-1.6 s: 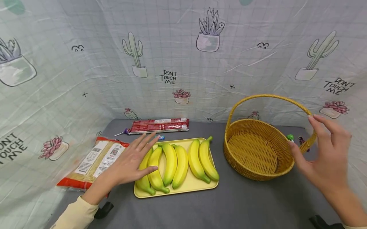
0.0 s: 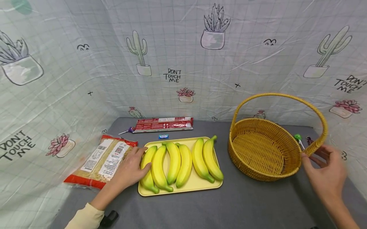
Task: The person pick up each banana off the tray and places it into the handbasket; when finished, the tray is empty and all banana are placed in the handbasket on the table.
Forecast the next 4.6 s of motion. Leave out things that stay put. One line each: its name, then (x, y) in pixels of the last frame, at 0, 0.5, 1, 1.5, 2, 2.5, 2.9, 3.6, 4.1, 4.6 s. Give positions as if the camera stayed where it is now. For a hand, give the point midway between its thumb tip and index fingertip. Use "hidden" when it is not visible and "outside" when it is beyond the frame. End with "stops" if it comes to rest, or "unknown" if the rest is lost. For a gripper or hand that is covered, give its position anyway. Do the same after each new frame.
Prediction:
yellow banana: (146, 170) (147, 171) (146, 169) (147, 154) (160, 146) (177, 144) (193, 142) (232, 137) (255, 133) (273, 132)
left hand: (147, 157) (146, 161) (145, 161) (145, 149) (162, 144) (178, 142) (196, 142) (235, 139) (256, 134) (273, 134)

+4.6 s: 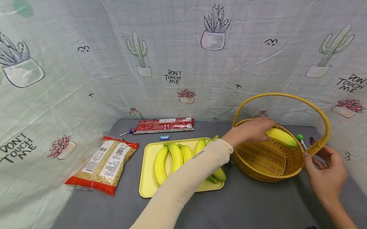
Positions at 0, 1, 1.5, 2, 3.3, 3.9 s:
yellow banana: (275, 134) (271, 130) (263, 137) stops
left hand: (275, 135) (268, 133) (275, 130) (269, 145) (174, 154) (159, 153)

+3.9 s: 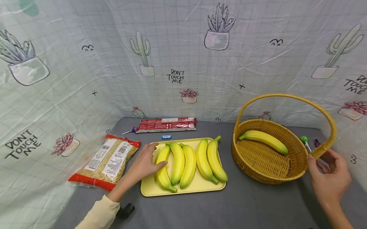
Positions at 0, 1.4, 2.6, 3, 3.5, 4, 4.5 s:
yellow banana: (162, 169) (156, 161) (200, 149) (219, 145) (253, 145) (273, 140) (271, 139)
left hand: (161, 153) (159, 155) (204, 147) (222, 146) (255, 146) (278, 142) (275, 140)

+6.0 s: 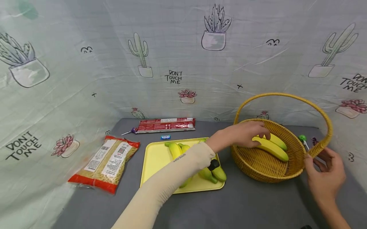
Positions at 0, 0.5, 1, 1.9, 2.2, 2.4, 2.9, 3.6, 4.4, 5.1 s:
yellow banana: (176, 151) (176, 151) (176, 151) (171, 167) (169, 167) (169, 167) (169, 167) (170, 164) (186, 157) (213, 148)
left hand: (263, 143) (215, 143) (187, 150) (172, 159) (170, 162) (170, 163) (169, 165) (169, 164) (185, 157) (213, 149)

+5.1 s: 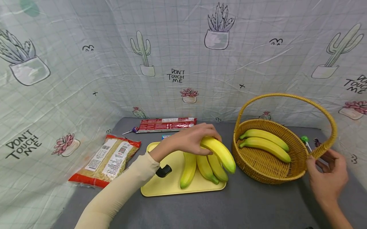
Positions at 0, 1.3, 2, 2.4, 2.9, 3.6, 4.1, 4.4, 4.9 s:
yellow banana: (217, 147) (268, 140) (278, 140) (278, 145) (272, 154) (262, 155) stops
left hand: (215, 149) (264, 140) (268, 145) (268, 147) (263, 146) (267, 144) (252, 142) (230, 147) (197, 153)

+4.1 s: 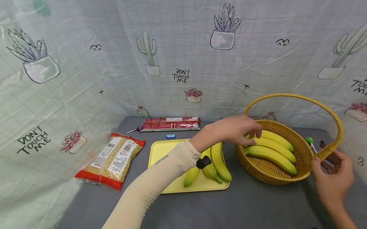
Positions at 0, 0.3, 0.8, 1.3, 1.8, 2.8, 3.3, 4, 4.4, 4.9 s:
yellow banana: (192, 176) (192, 176) (192, 176) (194, 165) (189, 167) (189, 167) (203, 165) (240, 157) (264, 147) (282, 137)
left hand: (257, 142) (235, 146) (202, 152) (192, 157) (186, 161) (185, 166) (199, 164) (235, 155) (256, 144) (274, 135)

